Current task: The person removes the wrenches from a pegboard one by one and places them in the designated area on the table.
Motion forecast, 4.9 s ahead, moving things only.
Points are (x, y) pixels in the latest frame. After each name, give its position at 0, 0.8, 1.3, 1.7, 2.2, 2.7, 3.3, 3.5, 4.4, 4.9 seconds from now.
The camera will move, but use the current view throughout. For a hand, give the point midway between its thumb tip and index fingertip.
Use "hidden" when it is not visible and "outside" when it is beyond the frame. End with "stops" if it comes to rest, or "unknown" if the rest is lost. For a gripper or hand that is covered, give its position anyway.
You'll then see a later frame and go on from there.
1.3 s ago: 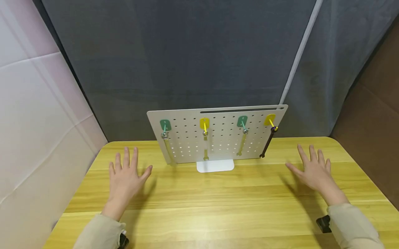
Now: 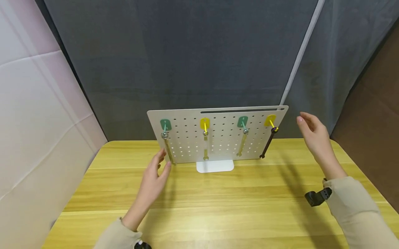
large silver wrench: (168, 149) (168, 149) (168, 152) (168, 153) (168, 156) (168, 159) (169, 161) (169, 161) (172, 162) (174, 179)
left hand: (160, 154) (163, 155) (162, 157) (162, 160) (161, 161) (162, 163) (163, 164) (163, 164) (167, 164) (168, 179)
right hand: (291, 115) (279, 101) (272, 104) (272, 108) (272, 109) stops

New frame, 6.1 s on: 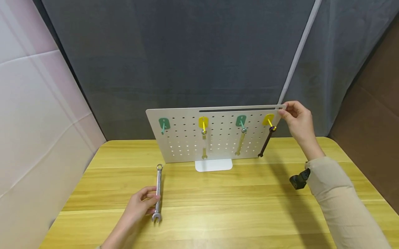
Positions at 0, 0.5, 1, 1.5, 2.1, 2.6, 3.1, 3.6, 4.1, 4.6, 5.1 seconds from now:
silver wrench with white label: (204, 145) (204, 145) (204, 145) (204, 145) (204, 145) (204, 145) (204, 145) (204, 145) (204, 145) (207, 150) (207, 153)
left hand: (151, 192) (148, 195) (148, 196) (149, 197) (148, 197) (149, 192) (172, 169) (191, 155) (198, 154) stops

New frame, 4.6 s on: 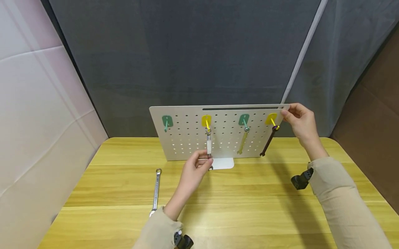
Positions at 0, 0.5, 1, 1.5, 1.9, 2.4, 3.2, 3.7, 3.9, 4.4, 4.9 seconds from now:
silver wrench with white label: (209, 148) (210, 151) (210, 150) (206, 160) (198, 171) (186, 183) (181, 187) (182, 190) stops
left hand: (203, 156) (202, 155) (203, 154) (200, 164) (191, 175) (178, 187) (172, 192) (173, 192) (174, 193) (175, 192) (184, 184)

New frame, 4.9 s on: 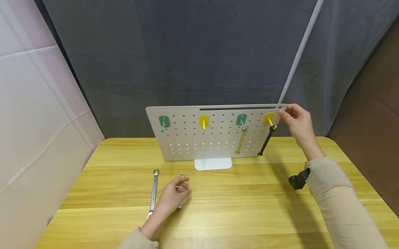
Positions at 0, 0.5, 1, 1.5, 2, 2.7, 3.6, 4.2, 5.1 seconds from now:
small silver wrench: (241, 141) (241, 141) (241, 141) (241, 141) (247, 148) (250, 151) (240, 155) (221, 172) (212, 188)
left hand: (182, 185) (208, 163) (225, 154) (229, 147) (240, 155) (242, 154) (232, 158) (214, 174) (205, 190)

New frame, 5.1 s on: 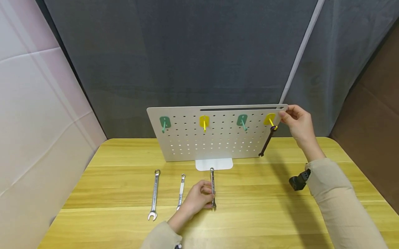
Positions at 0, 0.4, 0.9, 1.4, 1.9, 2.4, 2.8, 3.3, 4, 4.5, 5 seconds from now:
purple wrench: (267, 141) (267, 141) (267, 141) (267, 141) (267, 141) (267, 141) (267, 141) (267, 141) (271, 144) (274, 152) (273, 154)
left hand: (206, 190) (205, 190) (205, 190) (206, 191) (205, 192) (213, 181) (228, 165) (246, 155) (257, 154) (265, 159) (265, 158)

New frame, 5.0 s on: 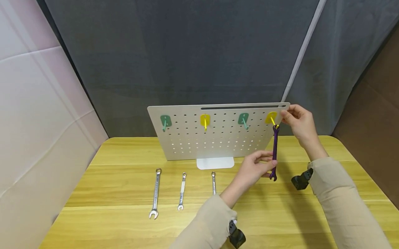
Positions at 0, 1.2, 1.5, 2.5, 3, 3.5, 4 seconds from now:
purple wrench: (275, 153) (271, 164) (260, 174) (244, 188) (248, 191) stops
left hand: (266, 157) (263, 169) (252, 179) (237, 194) stops

